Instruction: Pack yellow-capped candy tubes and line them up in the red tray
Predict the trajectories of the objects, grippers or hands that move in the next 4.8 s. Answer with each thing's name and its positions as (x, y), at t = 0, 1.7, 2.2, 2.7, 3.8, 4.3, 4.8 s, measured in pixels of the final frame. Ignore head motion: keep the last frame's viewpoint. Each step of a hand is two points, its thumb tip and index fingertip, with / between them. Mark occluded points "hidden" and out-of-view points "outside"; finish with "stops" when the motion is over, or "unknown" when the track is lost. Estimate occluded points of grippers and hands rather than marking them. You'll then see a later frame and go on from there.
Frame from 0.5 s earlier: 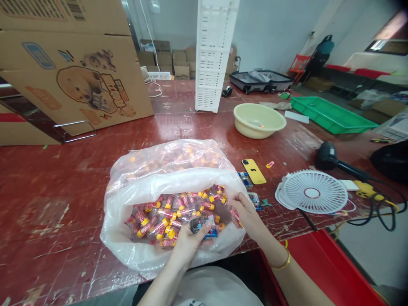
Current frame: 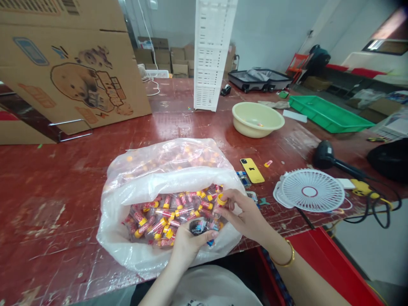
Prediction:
stack of blue printed label sleeves: (201, 227) (213, 243) hidden hidden (199, 228) (205, 226) (206, 227)
yellow-capped candy tube: hidden hidden hidden hidden (212, 211) (221, 224) (222, 225)
left hand: (219, 233)/(210, 236) (228, 248)/(225, 239) unknown
right hand: (218, 210)/(222, 204) outside (194, 219)/(193, 201) (216, 204)/(212, 198) (213, 216)/(215, 207) (209, 240)/(219, 215) (216, 243)/(223, 219)

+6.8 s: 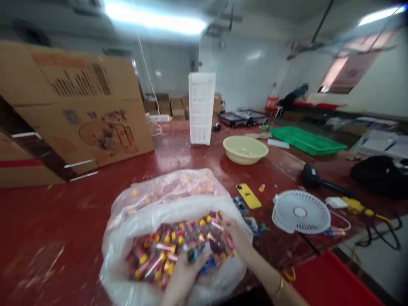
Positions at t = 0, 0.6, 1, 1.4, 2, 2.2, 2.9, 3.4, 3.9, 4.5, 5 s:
stack of blue printed label sleeves: (200, 258) (204, 261) (203, 260) (203, 262) (206, 263) (208, 259) (226, 271) outside (239, 288) (209, 273) (198, 258)
yellow-capped candy tube: hidden (222, 231) (219, 237) (222, 232) (216, 253) (221, 256) (240, 273) outside outside hidden hidden
left hand: (209, 250)/(208, 250) (215, 256)/(216, 265) (220, 267)/(211, 271) (221, 268)/(209, 272) (219, 253)/(222, 255) (221, 252)/(225, 253) (243, 275)/(243, 275) outside/(269, 305) (252, 290)/(249, 284) (223, 273)/(220, 271) (207, 254)/(209, 258)

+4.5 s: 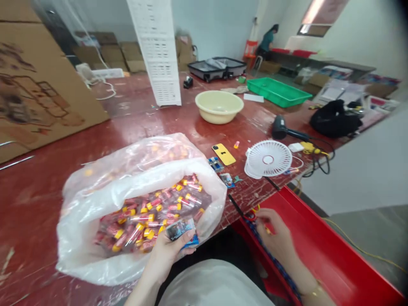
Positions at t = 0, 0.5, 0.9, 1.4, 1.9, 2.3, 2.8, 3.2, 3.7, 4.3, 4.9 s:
stack of blue printed label sleeves: (182, 232) (170, 223) (172, 221) (171, 220) (175, 218) (176, 220) (209, 245) (224, 262) (178, 237) (172, 226) (175, 221)
yellow-capped candy tube: hidden (189, 200) (183, 194) (183, 213) (193, 215) (193, 215) (297, 226) outside hidden hidden hidden
yellow-capped candy tube: hidden hidden hidden hidden hidden hidden hidden hidden (198, 218) (193, 200) (182, 204)
left hand: (195, 229)/(194, 226) (178, 217)/(182, 219) (187, 220)/(184, 223) (185, 214)/(189, 212) (191, 214)/(194, 211) (190, 215)/(194, 212) (221, 244)/(223, 239) (231, 257)/(234, 254) (191, 233)/(190, 234) (186, 222)/(182, 225) (191, 221)/(184, 226)
right hand: (261, 226)/(259, 220) (189, 203)/(187, 188) (188, 198)/(187, 189) (184, 213)/(187, 202) (189, 232)/(193, 205) (189, 234)/(193, 207) (301, 223)/(303, 226) (329, 289)/(330, 294) (217, 216)/(210, 213) (194, 202)/(192, 195) (185, 200)/(188, 194)

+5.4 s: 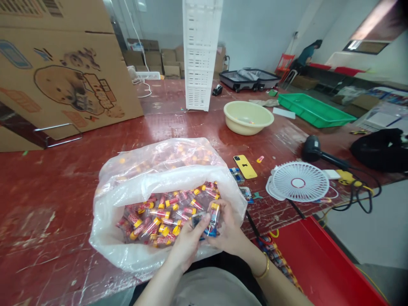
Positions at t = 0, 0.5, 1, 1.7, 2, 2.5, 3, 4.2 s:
stack of blue printed label sleeves: (198, 223) (200, 224) (233, 262) (220, 248) (188, 237) (190, 230) (193, 223) (229, 248)
yellow-capped candy tube: (213, 218) (215, 222) (306, 256) hidden hidden hidden hidden hidden
yellow-capped candy tube: hidden hidden hidden hidden hidden (213, 202) (204, 223) (327, 265)
left hand: (210, 214)/(216, 217) (215, 224)/(215, 219) (250, 267)/(248, 258) (233, 251)/(228, 243) (201, 233)/(197, 231) (207, 233)/(198, 233) (207, 216)/(209, 217) (239, 243)/(240, 237)
right hand: (204, 240)/(212, 209) (207, 240)/(214, 212) (315, 256)/(316, 256) outside (207, 214)/(201, 208) (212, 209)/(216, 200) (201, 248)/(205, 214) (335, 264)/(334, 265)

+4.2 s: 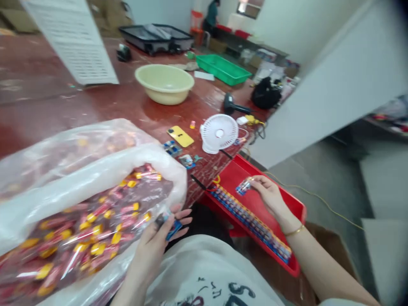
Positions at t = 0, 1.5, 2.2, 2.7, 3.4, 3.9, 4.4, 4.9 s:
stack of blue printed label sleeves: (168, 224) (107, 234) (123, 223) (112, 226) (119, 223) (185, 237) (178, 227) (122, 231)
yellow-capped candy tube: hidden (145, 189) (118, 189) (126, 214) (140, 211) (267, 199) (286, 244) hidden
left hand: (175, 214)/(179, 206) (115, 223)/(123, 219) (140, 217)/(134, 224) (128, 211)/(137, 206) (139, 212)/(142, 207) (193, 233)/(195, 227) (187, 224)/(188, 219) (133, 219)/(140, 216)
right hand: (247, 183)/(248, 183) (145, 186)/(143, 186) (121, 184)/(125, 184) (124, 218)/(127, 199) (142, 234)/(137, 201) (266, 193)/(269, 197) (284, 227)/(285, 228) (145, 189)/(134, 189)

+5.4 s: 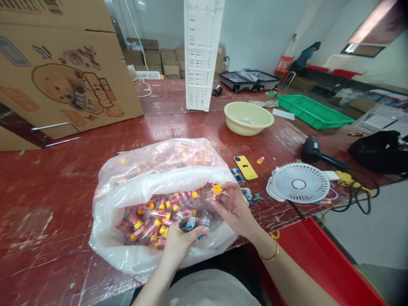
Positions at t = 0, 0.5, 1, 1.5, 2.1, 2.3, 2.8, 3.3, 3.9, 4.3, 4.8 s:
stack of blue printed label sleeves: (194, 224) (192, 222) (199, 222) (201, 225) (234, 256) (233, 258) (216, 240) (188, 228) (194, 222) (197, 218) (202, 222)
yellow-capped candy tube: (214, 195) (205, 217) (214, 220) (216, 223) outside outside hidden hidden hidden hidden hidden
yellow-capped candy tube: hidden hidden hidden hidden hidden hidden hidden hidden (216, 210) (209, 218) (218, 222)
left hand: (209, 228)/(203, 231) (208, 215)/(211, 217) (215, 221)/(217, 220) (219, 225)/(218, 223) (248, 260)/(244, 246) (243, 255)/(249, 249) (231, 242)/(225, 237) (203, 225)/(201, 228) (212, 225)/(206, 222) (212, 212)/(216, 212) (219, 221)/(219, 219)
right hand: (215, 203)/(220, 191) (204, 234)/(209, 209) (207, 237)/(214, 212) (211, 243)/(217, 216) outside outside (347, 301)/(343, 288) (210, 189)/(204, 183) (218, 209)/(223, 207) (205, 243)/(209, 210) (210, 238)/(220, 212)

